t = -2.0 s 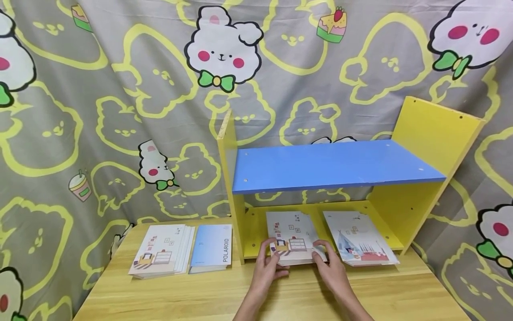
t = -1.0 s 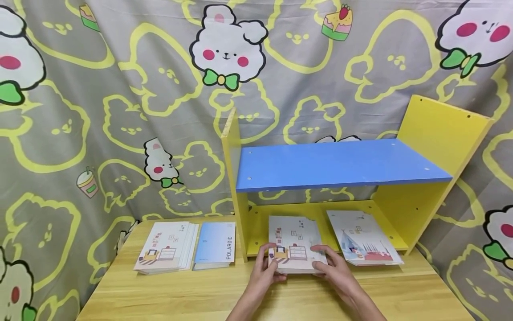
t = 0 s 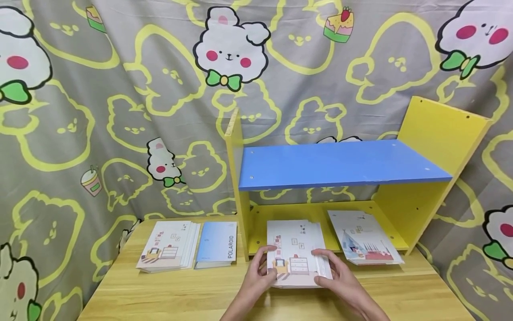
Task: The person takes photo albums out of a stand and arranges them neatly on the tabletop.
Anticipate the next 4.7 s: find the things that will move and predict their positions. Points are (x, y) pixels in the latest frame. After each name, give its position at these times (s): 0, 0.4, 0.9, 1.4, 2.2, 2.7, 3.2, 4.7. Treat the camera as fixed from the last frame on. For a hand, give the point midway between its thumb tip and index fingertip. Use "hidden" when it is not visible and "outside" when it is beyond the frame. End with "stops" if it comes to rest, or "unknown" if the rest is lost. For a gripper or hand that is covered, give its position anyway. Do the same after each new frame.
white photo album with armchair and dresser cover: (297, 253) (295, 253) (295, 251) (296, 247) (296, 245) (297, 245) (293, 241) (271, 228)
left hand: (277, 263) (276, 264) (274, 263) (274, 260) (273, 259) (273, 260) (267, 256) (242, 248)
right hand: (314, 266) (313, 262) (312, 263) (314, 262) (316, 261) (318, 262) (316, 260) (298, 249)

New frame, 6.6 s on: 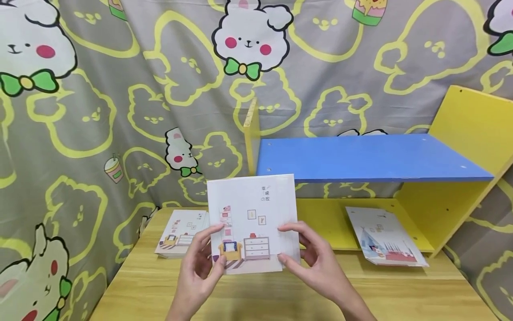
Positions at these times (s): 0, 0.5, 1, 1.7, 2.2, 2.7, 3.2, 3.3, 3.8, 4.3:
white photo album with armchair and dresser cover: (253, 224) (240, 227) (228, 233) (209, 237) (200, 241) (195, 247) (188, 252) (187, 253) (181, 257) (179, 264)
left hand: (222, 243) (210, 247) (197, 251) (178, 257) (169, 261) (163, 265) (158, 269) (158, 271) (151, 274) (153, 278)
right hand: (279, 244) (266, 245) (256, 250) (238, 255) (231, 257) (224, 261) (218, 266) (217, 266) (209, 270) (206, 276)

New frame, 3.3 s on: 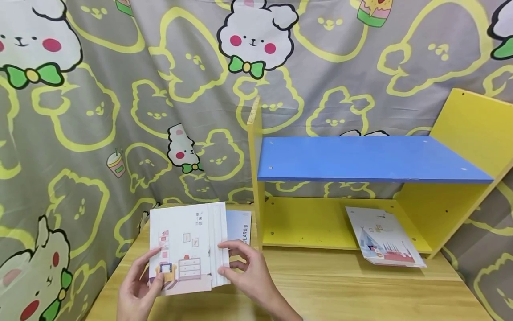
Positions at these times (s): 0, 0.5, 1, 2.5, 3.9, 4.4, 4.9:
white photo album with armchair and dresser cover: (188, 248) (183, 252) (180, 259) (169, 276) (169, 282) stops
left hand: (159, 265) (152, 268) (154, 272) (143, 286) unknown
right hand: (218, 261) (210, 266) (206, 272) (190, 293) (186, 300) (194, 298) (199, 284)

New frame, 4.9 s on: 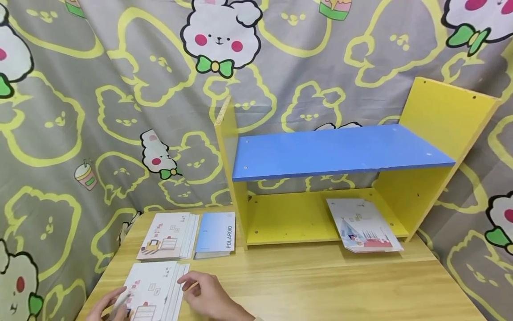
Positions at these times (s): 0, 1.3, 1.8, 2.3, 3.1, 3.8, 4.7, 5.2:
left hand: (122, 297) (149, 273) (163, 271) (179, 267) (210, 265) (234, 260) (263, 252) (279, 247)
right hand: (180, 292) (208, 277) (219, 274) (229, 271) (252, 264) (268, 260) (295, 252) (311, 246)

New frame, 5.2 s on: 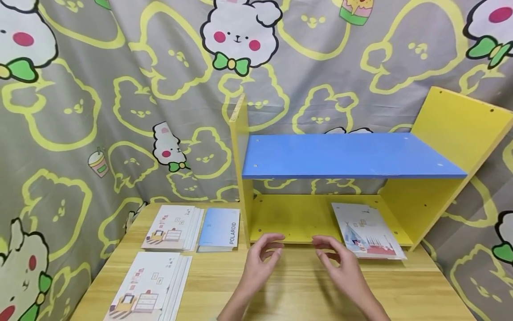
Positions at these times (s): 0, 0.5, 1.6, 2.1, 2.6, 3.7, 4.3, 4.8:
white photo album with blue tent cover: (367, 231) (367, 231) (367, 231) (365, 231) (365, 230) (364, 233) (359, 237) (354, 238)
left hand: (284, 246) (302, 242) (343, 242) (353, 245) (356, 244) (354, 245) (347, 253) (340, 254)
right hand: (316, 247) (336, 240) (369, 232) (383, 236) (388, 240) (386, 242) (383, 247) (379, 247)

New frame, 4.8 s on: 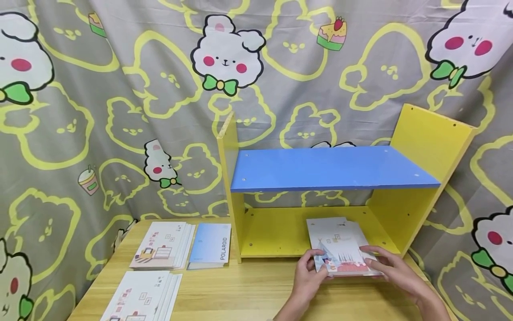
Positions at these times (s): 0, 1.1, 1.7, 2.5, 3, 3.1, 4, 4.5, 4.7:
white photo album with blue tent cover: (341, 247) (341, 241) (343, 236) (353, 237) (352, 236) (351, 235) (337, 225) (327, 221) (322, 221)
left hand: (328, 264) (326, 262) (324, 253) (331, 257) (327, 255) (325, 255) (309, 246) (300, 241) (296, 240)
right hand: (366, 256) (371, 255) (377, 250) (391, 247) (392, 247) (391, 246) (378, 237) (366, 232) (360, 232)

